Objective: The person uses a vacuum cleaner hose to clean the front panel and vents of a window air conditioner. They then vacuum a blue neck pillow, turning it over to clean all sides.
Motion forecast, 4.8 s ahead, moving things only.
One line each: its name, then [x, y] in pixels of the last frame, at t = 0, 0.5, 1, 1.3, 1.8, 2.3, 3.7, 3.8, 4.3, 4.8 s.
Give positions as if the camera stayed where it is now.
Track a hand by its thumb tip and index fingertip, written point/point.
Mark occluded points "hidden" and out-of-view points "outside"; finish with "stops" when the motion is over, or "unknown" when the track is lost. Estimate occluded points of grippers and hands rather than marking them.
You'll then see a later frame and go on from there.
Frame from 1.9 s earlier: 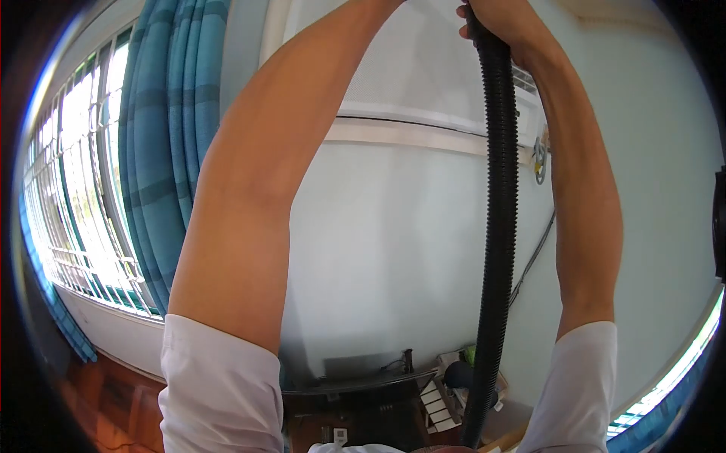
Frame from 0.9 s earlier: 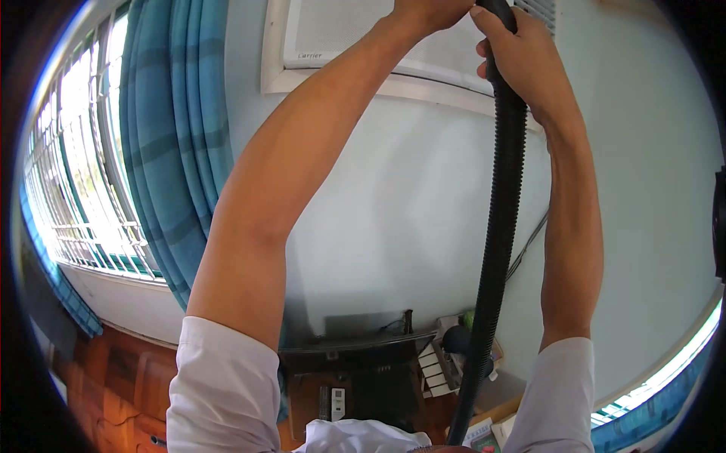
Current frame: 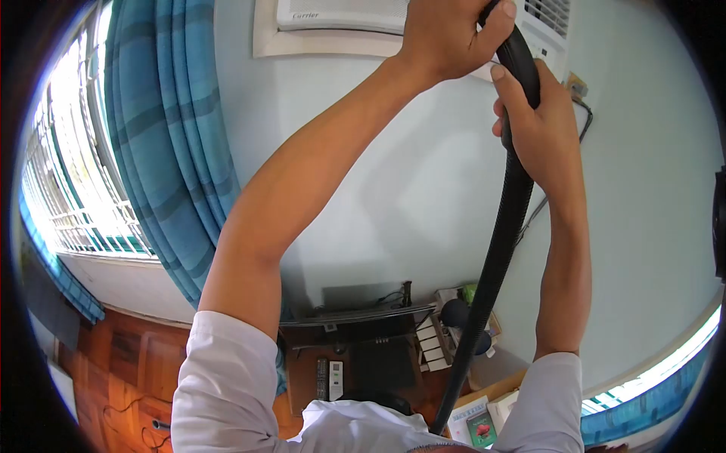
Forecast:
black vacuum hose with brush nozzle: [516, 195] [558, 247] [567, 56] [532, 47] [534, 68] [536, 109] [529, 192] [528, 200] [623, 233] [574, 57]
left hand: [511, 4]/[498, 3] [534, 68]/[512, 67] unknown
right hand: [495, 66]/[506, 92] [537, 141]/[542, 154] outside outside outside outside [518, 72]/[525, 92] [519, 86]/[525, 104] [596, 118]/[595, 139] unknown

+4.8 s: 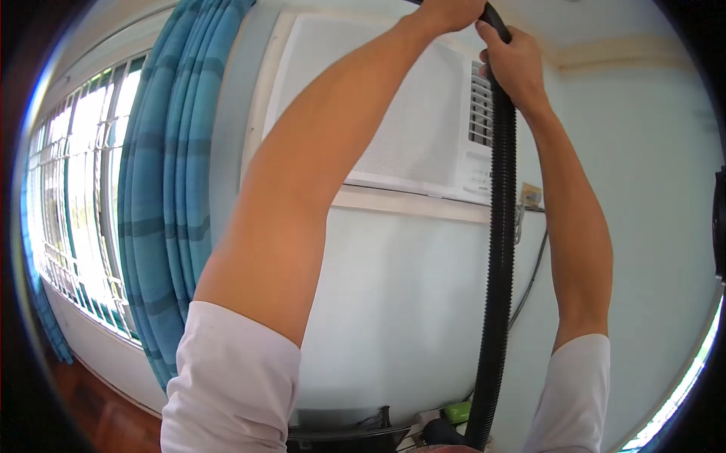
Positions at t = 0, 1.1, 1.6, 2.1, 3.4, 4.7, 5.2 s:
black vacuum hose with brush nozzle: [504, 181] [493, 223] [493, 254] [497, 285] [605, 244] [512, 209] [515, 231]
left hand: outside [470, 48]/[467, 48] [472, 78]/[468, 76] [481, 126]/[474, 121] [555, 87]/[544, 86] [496, 67]/[491, 64] [500, 103]/[497, 101]
right hand: [478, 23]/[485, 48] [466, 87]/[474, 107] [471, 120]/[473, 142] [474, 176]/[481, 191] [569, 142]/[572, 168] [494, 105]/[496, 121] [496, 147]/[499, 160]

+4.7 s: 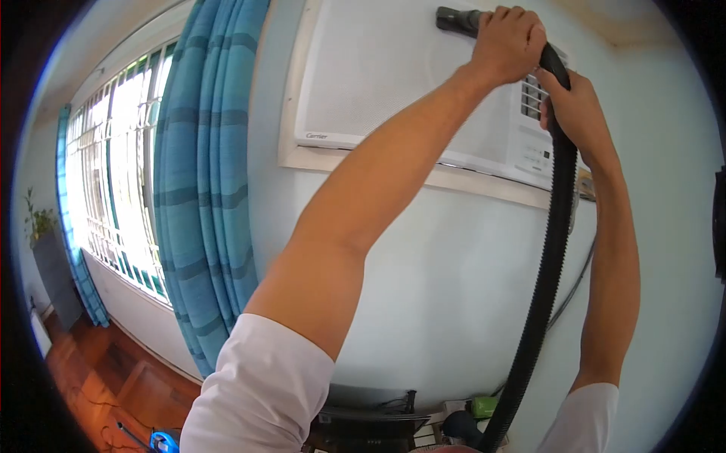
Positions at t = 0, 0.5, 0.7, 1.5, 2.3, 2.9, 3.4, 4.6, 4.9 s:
black vacuum hose with brush nozzle: [561, 193] [562, 218] [559, 229] [539, 304] [605, 348] [564, 175] [562, 205] [554, 311] [541, 340]
left hand: [539, 29]/[534, 27] [545, 67]/[543, 66] [546, 80]/[544, 80] [546, 161]/[544, 158] [594, 203]/[584, 207] [568, 9]/[563, 13] [559, 44]/[553, 38] [571, 166]/[565, 158] [567, 208]/[561, 201]
right hand: [539, 70]/[543, 89] [543, 116]/[547, 133] [542, 131]/[546, 146] [533, 217]/[539, 230] [592, 273]/[594, 284] [562, 49]/[565, 69] [555, 76]/[557, 90] [556, 221]/[557, 232] [545, 260]/[550, 271]

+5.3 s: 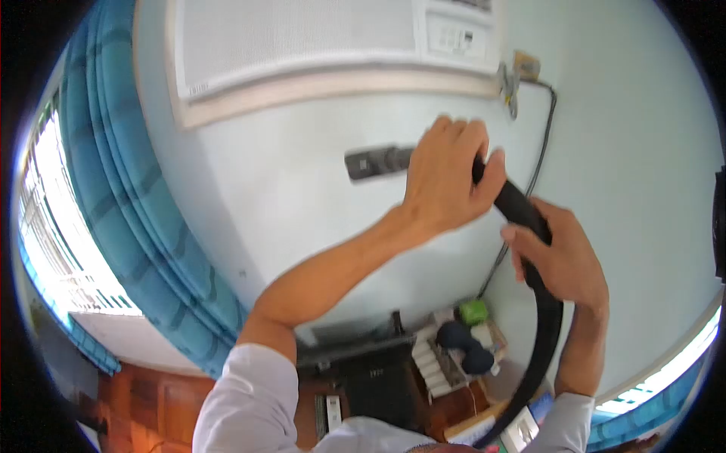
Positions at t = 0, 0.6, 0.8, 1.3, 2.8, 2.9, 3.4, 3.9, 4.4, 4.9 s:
black vacuum hose with brush nozzle: [548, 300] [535, 58] [500, 66] [517, 102] [517, 213] [513, 230] [571, 282] [551, 103] [526, 104] [534, 135]
right hand: [507, 223]/[519, 235] outside outside outside [506, 116]/[511, 126] [506, 134]/[511, 144] [544, 213]/[549, 217] outside outside [512, 6]/[521, 15]

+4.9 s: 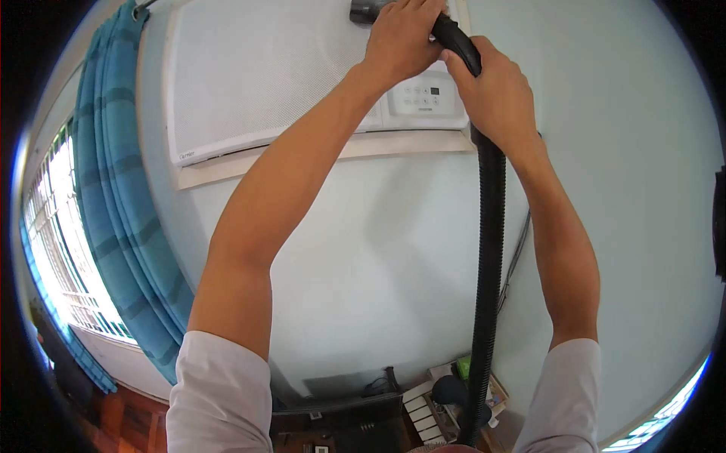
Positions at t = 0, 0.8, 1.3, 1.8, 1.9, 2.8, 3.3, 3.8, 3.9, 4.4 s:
black vacuum hose with brush nozzle: [492, 193] [498, 299] [526, 183] [508, 158] [506, 161] [523, 211] [561, 231] [552, 167] [545, 164] [531, 171]
left hand: [438, 29]/[439, 11] [466, 150]/[458, 137] outside outside outside [478, 74]/[487, 49] [523, 106]/[529, 80] outside outside [500, 13]/outside
right hand: [450, 54]/[467, 61] [472, 199]/[487, 189] [488, 5]/[503, 18] [464, 1]/[482, 9] [463, 7]/[481, 13] [496, 98]/[509, 95] [541, 131]/[545, 129] outside/[537, 5] outside/[532, 11] [519, 29]/[529, 41]

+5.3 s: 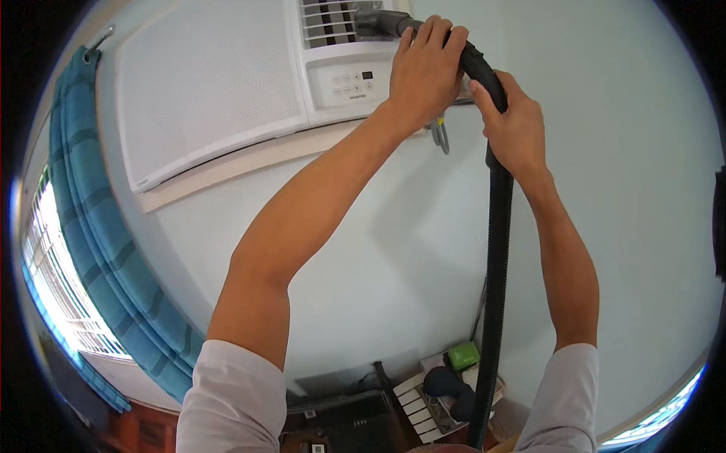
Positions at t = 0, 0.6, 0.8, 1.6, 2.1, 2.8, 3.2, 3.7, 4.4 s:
black vacuum hose with brush nozzle: [500, 198] [525, 131] [498, 104] [468, 78] [483, 89] [489, 125] [495, 186] [539, 232] [481, 267]
left hand: [456, 59]/[465, 33] outside outside outside outside outside [468, 17]/outside [501, 84]/[503, 49] [423, 90]/[418, 67]
right hand: [474, 82]/[486, 83] outside outside outside outside outside [476, 30]/[489, 43] [529, 104]/[534, 114] [506, 165]/[513, 175]

